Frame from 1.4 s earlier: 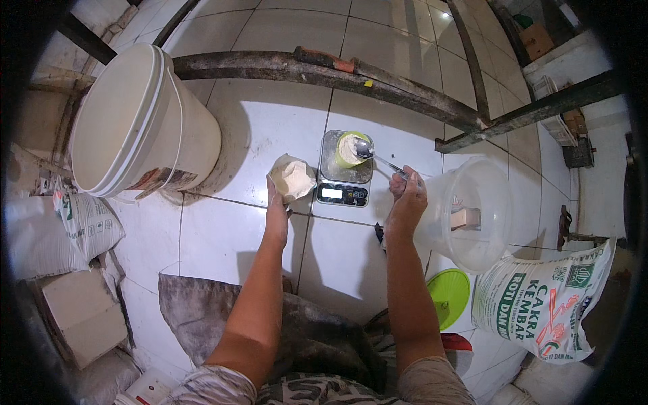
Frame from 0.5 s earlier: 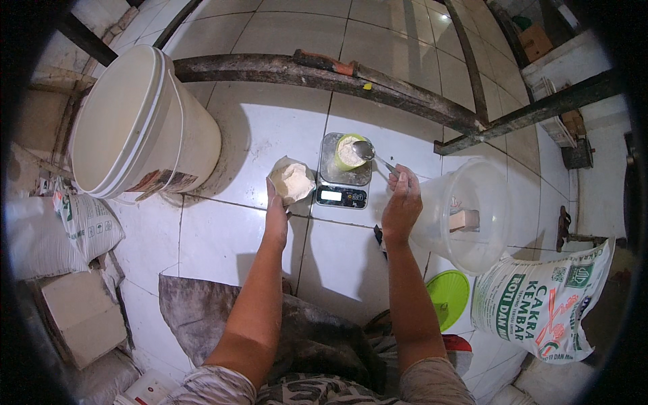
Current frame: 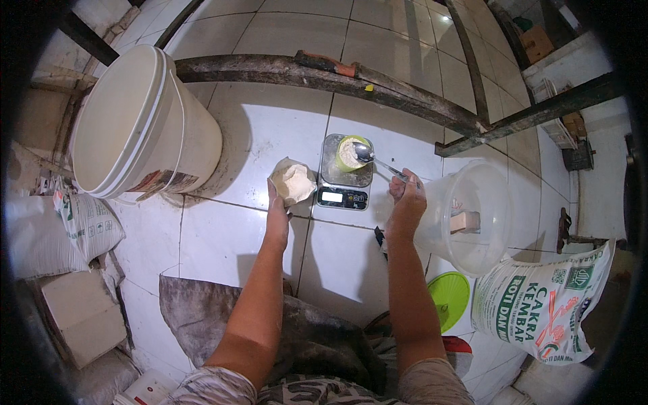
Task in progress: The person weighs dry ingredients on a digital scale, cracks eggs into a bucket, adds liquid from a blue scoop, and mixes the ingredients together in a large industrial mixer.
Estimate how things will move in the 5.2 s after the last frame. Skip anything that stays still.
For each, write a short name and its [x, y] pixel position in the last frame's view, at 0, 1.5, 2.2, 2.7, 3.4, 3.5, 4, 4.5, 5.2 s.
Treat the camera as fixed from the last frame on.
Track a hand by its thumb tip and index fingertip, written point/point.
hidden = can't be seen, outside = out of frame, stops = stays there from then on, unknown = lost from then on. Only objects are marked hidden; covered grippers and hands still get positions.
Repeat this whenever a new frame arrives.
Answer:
metal spoon: [383, 164] [491, 201] [528, 233] [478, 258] [484, 250] [485, 251] [486, 254] [479, 251] [474, 272]
green and silver powder packet: [294, 183] [300, 189] [511, 209] [479, 198] [461, 223] [458, 224] [458, 223] [447, 237] [445, 246]
clear plastic bag of white powder: hidden [445, 217] [445, 217] [445, 217] [445, 217] [445, 217] [445, 217] [445, 217] [445, 231]
left hand: [278, 195]/[271, 180] [285, 190]/[289, 184] [500, 193]/[498, 183] [474, 186]/[470, 180] [457, 229]/[450, 224] [459, 237]/[452, 234] [457, 248]/[449, 237] [447, 250]/[438, 242] [437, 241]/[429, 232]
right hand: [413, 178]/[404, 172] [527, 222]/[516, 213] [547, 247]/[538, 239] [465, 242]/[462, 240] [472, 225]/[470, 225] [473, 228]/[470, 228] [474, 228]/[471, 228] [469, 226]/[467, 227] [450, 251]/[453, 251]

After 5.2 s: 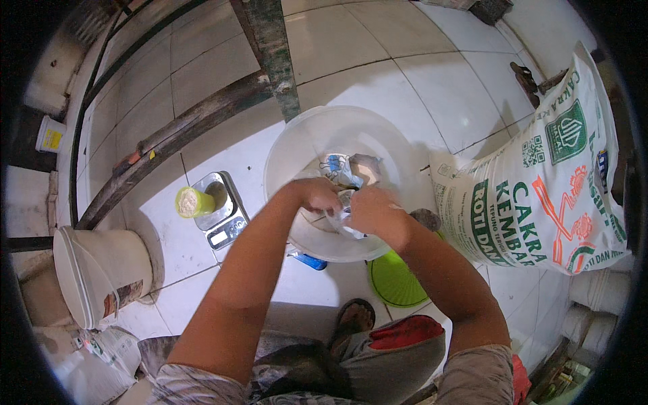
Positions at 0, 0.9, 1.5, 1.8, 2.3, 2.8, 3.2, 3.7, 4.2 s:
metal spoon: [415, 216] [391, 189] [369, 168] [359, 163] stops
small green plastic cup: [194, 202] [194, 202] [194, 202] [194, 202] [194, 202] [199, 201] [184, 217] hidden hidden
clear plastic bag of white powder: [315, 208] [331, 185] [174, 272] [139, 308] [135, 311] [134, 314] [114, 341] hidden hidden
left hand: [335, 215]/[331, 207] [313, 184]/[317, 169] [160, 287]/[150, 267] [137, 323]/[126, 312] [133, 326]/[126, 322] [133, 330]/[128, 324] [126, 356]/[122, 355] unknown
right hand: [354, 217]/[364, 212] [388, 175]/[396, 169] [374, 158]/[384, 146] [254, 229]/[251, 214] [257, 251]/[243, 226] [211, 220]/[221, 182] [191, 233]/[197, 202] unknown

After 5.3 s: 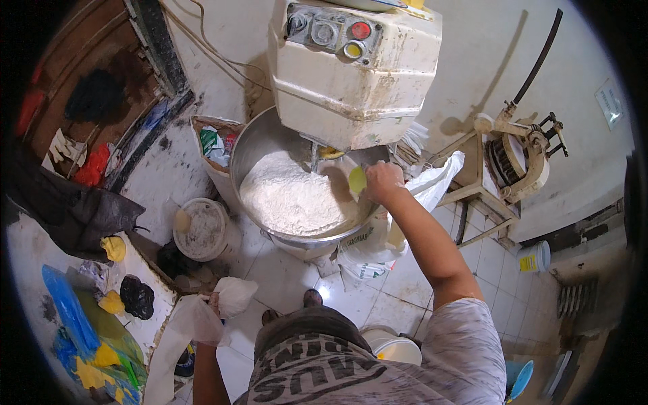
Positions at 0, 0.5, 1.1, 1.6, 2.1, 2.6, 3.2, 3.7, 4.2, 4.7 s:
small green plastic cup: [359, 181] [365, 193] [359, 379] outside outside outside outside outside hidden hidden
clear plastic bag of white powder: [229, 298] [225, 305] [253, 329] [299, 391] [309, 391] [307, 396] outside outside [143, 315] [115, 317]
left hand: [214, 308]/[212, 292] [213, 306]/[212, 298] [248, 323]/[246, 322] [299, 388]/[291, 385] [314, 391]/[307, 387] [314, 396]/[307, 392] outside outside/[279, 399] [145, 314]/[145, 309] [97, 314]/[103, 311]
right hand: [368, 186]/[370, 174] [367, 208]/[375, 183] [344, 384]/[354, 381] outside outside outside outside outside [130, 310]/[135, 303] [105, 300]/[108, 294]

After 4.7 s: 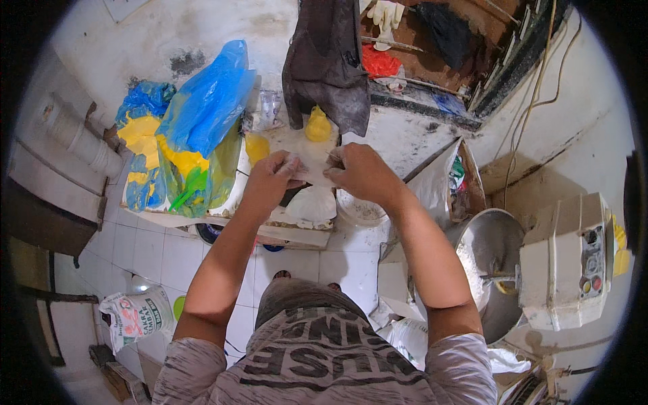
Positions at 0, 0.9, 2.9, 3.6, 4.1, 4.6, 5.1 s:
metal spoon: hidden [358, 192] hidden [334, 231] [323, 231] [317, 229] [373, 229]
clear plastic bag of white powder: [312, 190] [312, 176] [312, 181] [311, 197] [311, 200] [315, 198] [317, 187]
left hand: [297, 160]/[302, 164] [284, 155]/[290, 158] [299, 169]/[302, 168] [305, 192]/[313, 191] [308, 190]/[315, 188] [306, 182]/[313, 189] [300, 160]/[316, 175]
right hand: [330, 172]/[334, 170] [328, 150]/[331, 152] [330, 173]/[339, 168] [325, 191]/[323, 197] [323, 192]/[325, 192] [326, 197]/[328, 190] [331, 175]/[333, 170]

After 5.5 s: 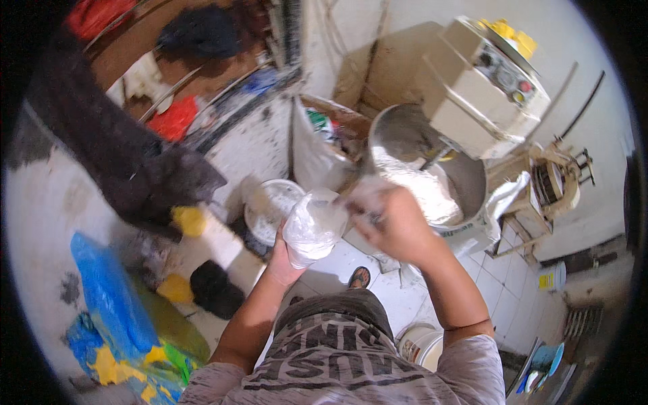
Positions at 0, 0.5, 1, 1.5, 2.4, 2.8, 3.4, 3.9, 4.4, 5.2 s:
metal spoon: [354, 211] [500, 170] [459, 168] [452, 174] [478, 175] [458, 174] [454, 181] [473, 175] [457, 171] [460, 180]
clear plastic bag of white powder: [312, 229] [393, 192] [419, 175] [420, 168] [416, 159] [423, 178] [423, 176] [411, 159] [427, 172] [425, 174]
left hand: [290, 222]/[309, 209] [377, 181]/[391, 178] [403, 159]/[417, 166] [408, 153]/[419, 158] [404, 149]/[415, 151] [407, 159]/[421, 166] [407, 157]/[420, 164] [396, 145]/[410, 150] [412, 154]/[427, 162] [409, 156]/[423, 163]
right hand: [352, 217]/[344, 200] [508, 170]/[504, 171] [476, 187]/[469, 182] [470, 181]/[456, 180] [491, 191]/[485, 188] [473, 188]/[464, 186] [471, 188]/[459, 186] [480, 183]/[477, 182] [471, 182]/[462, 181] [476, 187]/[465, 185]

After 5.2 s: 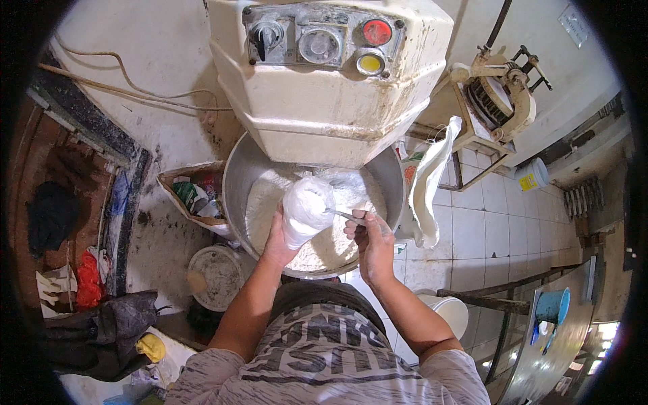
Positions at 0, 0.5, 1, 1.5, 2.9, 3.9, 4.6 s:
metal spoon: [344, 215] [367, 194] [365, 185] [426, 289] outside outside outside
clear plastic bag of white powder: [307, 211] [285, 208] [302, 219] [399, 251] outside outside hidden
left hand: [276, 204]/[301, 195] [254, 205]/[277, 195] [271, 216]/[292, 206] [378, 224]/[396, 241] outside outside/[407, 404] [401, 403]/[399, 402]
right hand: [371, 214]/[357, 214] [382, 197]/[378, 195] [361, 189]/[362, 186] [435, 235]/[423, 234] outside outside outside

